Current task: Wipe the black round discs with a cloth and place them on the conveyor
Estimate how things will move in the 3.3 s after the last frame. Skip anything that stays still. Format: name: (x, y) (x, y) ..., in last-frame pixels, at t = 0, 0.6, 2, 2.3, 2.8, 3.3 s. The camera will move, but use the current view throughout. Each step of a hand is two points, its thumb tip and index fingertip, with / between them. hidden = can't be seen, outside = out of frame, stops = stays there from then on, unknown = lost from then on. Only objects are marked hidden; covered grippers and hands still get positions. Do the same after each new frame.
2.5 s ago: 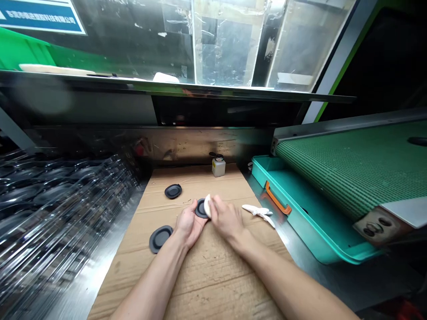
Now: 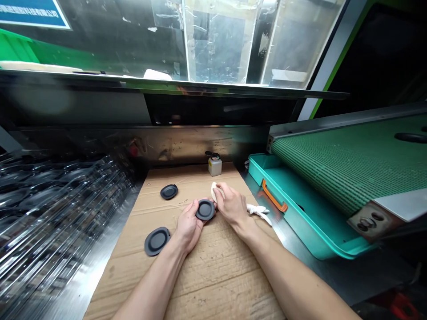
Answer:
black round disc: (205, 210) (200, 208) (228, 254) (227, 260) (209, 259) (204, 254)
white half-round wiping pad: (214, 191) (199, 212) (220, 199) stops
left hand: (201, 199)/(207, 197) (198, 200)/(205, 197) (234, 274)/(207, 237) (234, 280)/(198, 241) (217, 267)/(211, 235) (217, 256)/(208, 243)
right hand: (216, 192)/(215, 188) (205, 203)/(206, 198) (223, 195)/(225, 195) stops

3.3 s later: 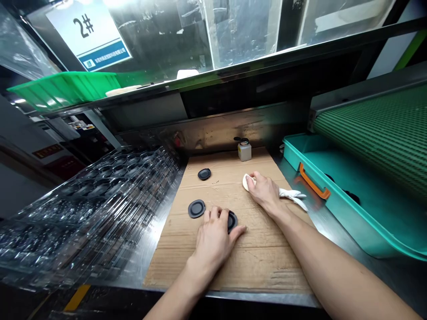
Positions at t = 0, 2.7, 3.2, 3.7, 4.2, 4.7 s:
black round disc: hidden hidden hidden hidden (270, 171) (275, 179)
black round disc: hidden hidden hidden (311, 138) (269, 159) hidden
white half-round wiping pad: (246, 181) hidden hidden (251, 172) (250, 177) hidden

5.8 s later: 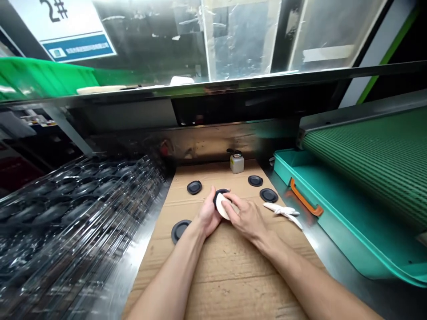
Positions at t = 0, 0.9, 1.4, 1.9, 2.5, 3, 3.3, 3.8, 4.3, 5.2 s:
black round disc: (221, 199) (219, 207) (220, 206) (225, 204) (227, 207) (223, 208) (226, 204) (224, 203) (225, 205) (224, 199)
white half-round wiping pad: (222, 205) (220, 205) (222, 202) (229, 206) (236, 209) (226, 207) (228, 197) (242, 188) (228, 199) (226, 205)
left hand: (215, 187)/(228, 190) (220, 193)/(232, 192) stops
right hand: (225, 200)/(223, 194) (225, 199)/(230, 187) (226, 198)/(228, 187) (228, 200)/(225, 200) (231, 204)/(227, 205) (228, 201)/(227, 198) (229, 197)/(231, 195) (247, 183)/(246, 181) (230, 196)/(230, 189) (225, 199)/(226, 198)

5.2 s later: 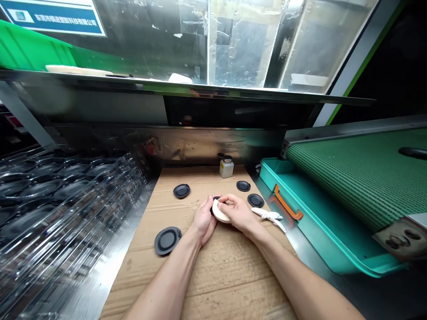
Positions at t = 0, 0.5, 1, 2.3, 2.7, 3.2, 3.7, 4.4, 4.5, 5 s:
black round disc: (218, 205) (217, 208) (213, 206) (217, 203) (221, 206) (220, 207) (221, 205) (223, 204) (224, 205) (240, 212)
white half-round wiping pad: (220, 212) (225, 215) (216, 208) (226, 210) (228, 218) (225, 205) (234, 194) (237, 196) (234, 197) (244, 192)
left hand: (214, 197)/(221, 195) (214, 197)/(222, 197) (211, 197)/(220, 194) (214, 196)/(220, 193) (218, 198)/(223, 195) (218, 198)/(224, 198) (220, 197)/(226, 197) (234, 214)/(213, 181) (234, 214)/(214, 181) (252, 225)/(232, 187)
right hand: (219, 205)/(219, 204) (222, 207)/(221, 209) (222, 201)/(221, 193) (227, 202)/(226, 201) (226, 211)/(225, 212) (230, 198)/(227, 194) (239, 191)/(237, 187) (240, 190)/(236, 189) (238, 190)/(233, 187) (248, 186)/(239, 187)

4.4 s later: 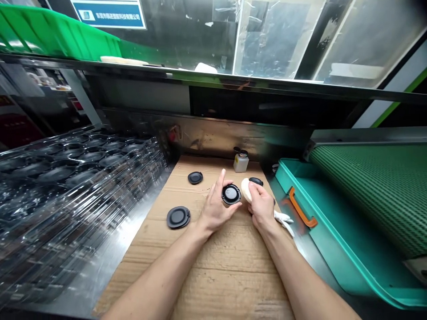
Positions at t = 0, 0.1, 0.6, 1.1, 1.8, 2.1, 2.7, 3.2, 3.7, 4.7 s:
black round disc: (231, 194) (231, 195) (246, 203) (229, 200) (209, 204) (213, 231) (198, 243) (176, 229) (181, 214) (173, 212)
white half-round wiping pad: (246, 189) (243, 190) (254, 187) (235, 191) (237, 197) (238, 198) (239, 198) (238, 199) (239, 197) (274, 178)
left hand: (240, 205)/(224, 170) (240, 205)/(225, 171) (256, 218)/(242, 179) (223, 189)/(231, 191) (205, 194)/(215, 196) (225, 255)/(207, 207) (206, 242)/(204, 231) (186, 241)/(183, 215) (187, 226)/(193, 196) (253, 181)/(246, 175)
right hand: (250, 184)/(247, 183) (248, 183)/(243, 181) (259, 182)/(250, 181) (234, 195)/(237, 183) (238, 195)/(237, 187) (239, 196)/(238, 187) (238, 196)/(237, 189) (238, 196)/(237, 189) (238, 195)/(237, 188) (264, 180)/(266, 168)

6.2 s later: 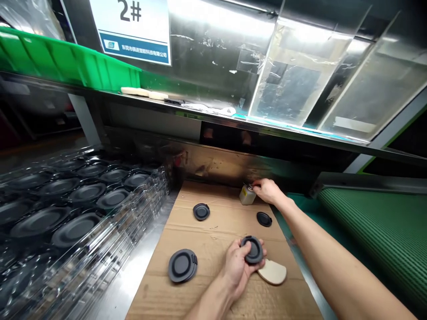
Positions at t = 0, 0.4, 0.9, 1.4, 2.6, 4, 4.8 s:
black round disc: (252, 250) (234, 235) (235, 235) (238, 235) (238, 236) (242, 239) (239, 233)
small white cotton wad: (251, 186) (252, 185) (240, 233) (243, 236) (236, 241) (248, 229) (240, 244)
left hand: (252, 243)/(251, 241) (226, 222)/(234, 221) (232, 225)/(237, 224) (236, 226)/(243, 226) (237, 228)/(248, 229) (242, 231)/(250, 228) (239, 231)/(245, 223)
right hand: (256, 188)/(252, 187) (256, 186)/(253, 186) (246, 242)/(239, 235) (248, 246)/(241, 239) (239, 248)/(233, 240) (253, 234)/(250, 235) (239, 241)/(236, 241)

